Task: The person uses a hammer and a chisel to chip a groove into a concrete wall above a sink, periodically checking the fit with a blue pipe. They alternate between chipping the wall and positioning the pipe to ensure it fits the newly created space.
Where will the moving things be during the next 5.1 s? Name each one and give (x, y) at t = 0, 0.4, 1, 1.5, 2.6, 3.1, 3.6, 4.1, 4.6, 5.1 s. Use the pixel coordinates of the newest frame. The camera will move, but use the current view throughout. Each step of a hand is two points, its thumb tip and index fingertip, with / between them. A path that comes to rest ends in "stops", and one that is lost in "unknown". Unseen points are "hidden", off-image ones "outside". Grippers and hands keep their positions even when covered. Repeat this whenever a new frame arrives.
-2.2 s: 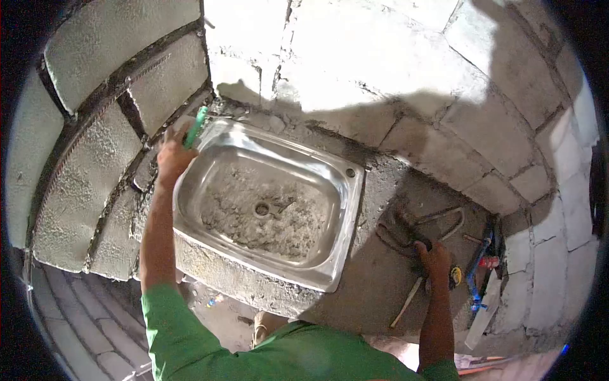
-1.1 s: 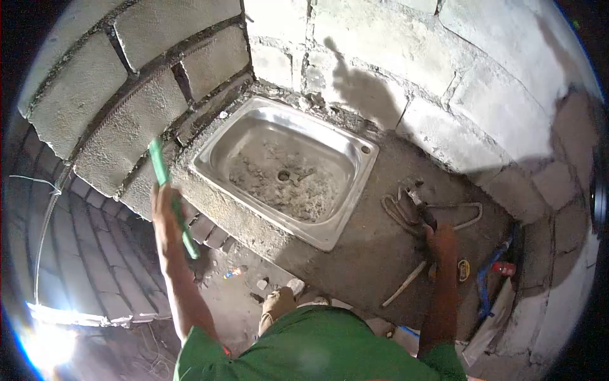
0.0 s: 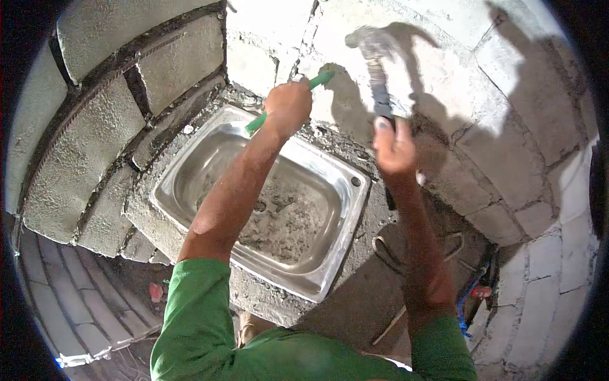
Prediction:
green plastic pipe: (288, 101) (252, 137) (294, 100) (279, 104) (346, 222) (370, 275) stops
claw hammer with black handle: (383, 110) (376, 133) (408, 135) (370, 93) (434, 275) (432, 284) stops
left hand: (303, 97)/(302, 92) (270, 127)/(263, 128) (304, 96)/(294, 102) (303, 83)/(292, 86) (361, 226)/(359, 200) (376, 282)/(381, 263) outside/(435, 378) outside/(489, 377) outside (323, 307)/(303, 278)
right hand: (380, 123)/(380, 126) (376, 140)/(378, 142) (400, 156)/(404, 154) (364, 97)/(378, 99) (435, 274)/(444, 276) (450, 297)/(453, 292) (450, 336)/(447, 335) (450, 334)/(448, 334) (446, 335)/(449, 334) (452, 334)/(448, 334)

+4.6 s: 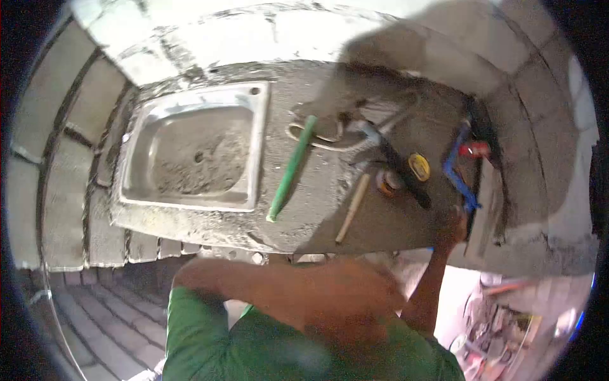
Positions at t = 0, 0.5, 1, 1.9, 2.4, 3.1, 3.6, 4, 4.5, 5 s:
blue hacksaw: (456, 246) (456, 246) (456, 246) (408, 244) (400, 249) (398, 278) (390, 279) (375, 278) (390, 276) (407, 263)
left hand: (376, 326)/(399, 308) (251, 213)/(219, 192) (227, 217)/(208, 201) (285, 341)/(285, 337) (202, 206)/(187, 193) (153, 99)/(152, 87) (206, 70)/(199, 75) (224, 86)/(218, 72) (184, 93)/(176, 85) (304, 185)/(304, 161)
right hand: (452, 213)/(457, 211) (453, 208)/(450, 211) (407, 277)/(406, 277) (440, 242)/(435, 247) (437, 248)/(431, 249) (427, 287)/(423, 290) (421, 286)/(421, 292) (403, 284)/(403, 288) (415, 289)/(414, 297) (443, 263)/(443, 261)

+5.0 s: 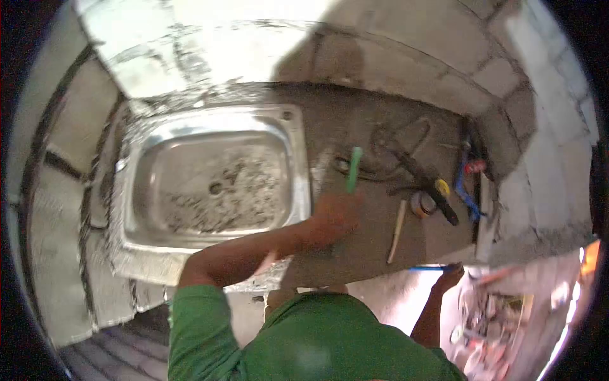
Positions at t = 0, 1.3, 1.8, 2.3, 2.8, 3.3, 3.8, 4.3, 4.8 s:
green plastic pipe: (346, 197) (178, 123) (147, 130) (187, 129) (177, 119) (189, 129) (183, 119) (187, 124) (168, 124)
blue hacksaw: (430, 269) (405, 280) (411, 274) (405, 277) (403, 276) (402, 283) (402, 276) (401, 280) (399, 297)
left hand: (358, 216)/(355, 193) (178, 123)/(183, 130) (156, 122)/(150, 122) (188, 123)/(184, 124) (187, 110)/(181, 116) (198, 127)/(193, 130) (191, 110)/(185, 122) (197, 119)/(189, 123) (171, 128)/(166, 124)
right hand: (459, 264)/(457, 262) (429, 265)/(426, 263) (433, 266)/(432, 262) (431, 262)/(427, 266) (430, 264)/(428, 265) (418, 273)/(421, 268) (426, 265)/(428, 261) (423, 267)/(424, 264) (428, 288)/(425, 291)

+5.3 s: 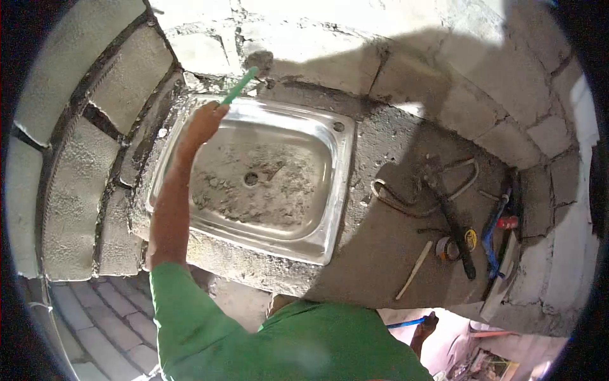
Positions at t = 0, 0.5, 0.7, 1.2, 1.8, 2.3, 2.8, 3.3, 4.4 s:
green plastic pipe: (217, 111) (220, 114) (192, 124) (376, 200) (380, 211) stops
claw hammer with black handle: (451, 219) (451, 219) (451, 219) (451, 219) (451, 219) (451, 219) (451, 219) (451, 219) (469, 146)
thin metal chisel: (490, 196) (490, 196) (490, 196) (490, 196) (490, 196) (491, 194) (509, 200) (486, 158) (262, 55)
blue hacksaw: (406, 324) (399, 321) (394, 322) (420, 310) (426, 303) (427, 303) (429, 303) (429, 303) hidden
left hand: (224, 107)/(217, 114) (224, 120)/(222, 118) (194, 152)/(195, 129) (379, 204)/(380, 185) (475, 197)/(470, 183) (490, 196)/(490, 192) (510, 200)/(508, 194) (478, 171)/(485, 159) (268, 56)/(261, 60)
right hand: (431, 313)/(428, 317) (417, 317)/(416, 316) (424, 320)/(422, 321) (453, 311)/(451, 312) (458, 306)/(459, 307) (441, 323)/(437, 322) (426, 325)/(421, 325) (474, 324)/(462, 323) (461, 153)/(466, 145)

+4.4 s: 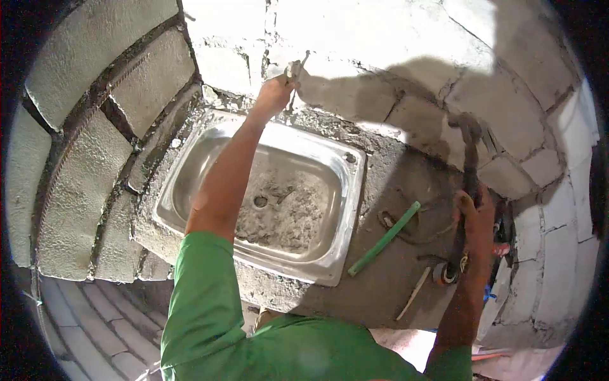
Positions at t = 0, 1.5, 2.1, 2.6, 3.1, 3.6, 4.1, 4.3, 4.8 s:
claw hammer with black handle: (470, 183) (360, 74) (353, 58) (329, 85) (375, 77) (362, 69) (336, 75) (330, 72) (348, 59)
thin metal chisel: (288, 81) (281, 80) (287, 78) (289, 88) (277, 59) (285, 87) (288, 88) stops
left hand: (294, 83)/(285, 86) (286, 77)/(282, 79) (295, 77)/(289, 76) (294, 93)/(289, 93) (281, 57)/(278, 59) (290, 85)/(290, 84) (292, 89)/(288, 88) stops
right hand: (465, 190)/(468, 182) (359, 79)/(364, 60) (349, 55)/(357, 26) (328, 92)/(329, 70) (374, 84)/(378, 57) (364, 78)/(367, 46) (335, 85)/(338, 64) (328, 87)/(332, 65) (342, 72)/(347, 44)

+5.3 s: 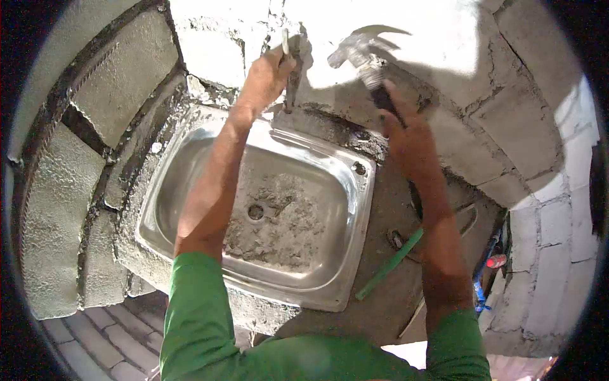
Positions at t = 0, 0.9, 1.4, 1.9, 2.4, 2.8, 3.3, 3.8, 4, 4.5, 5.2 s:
claw hammer with black handle: (384, 101) (423, 82) (394, 68) (420, 71) (418, 112) (437, 131) (392, 133) (381, 136) (374, 124) (382, 107) (376, 124)
thin metal chisel: (286, 63) (285, 85) (293, 88) (293, 86) (292, 40) (294, 80) (288, 102) (291, 104) (291, 104) (295, 95) (291, 102)
left hand: (293, 61)/(288, 61) (292, 87)/(292, 84) (295, 90)/(299, 87) (297, 90)/(300, 84) (301, 33)/(296, 32) (302, 82)/(305, 79) (289, 102)/(291, 101) (296, 106)/(298, 97) (298, 102)/(296, 102) (296, 96)/(297, 90) (297, 105)/(302, 97)
right hand: (382, 115)/(386, 84) (419, 104)/(427, 40) (380, 89)/(398, 39) (398, 90)/(415, 47) (410, 125)/(416, 94) (437, 142)/(446, 106) (373, 146)/(391, 118) (352, 139)/(372, 115) (358, 139)/(377, 125) (374, 119)/(386, 119) (365, 127)/(382, 118)

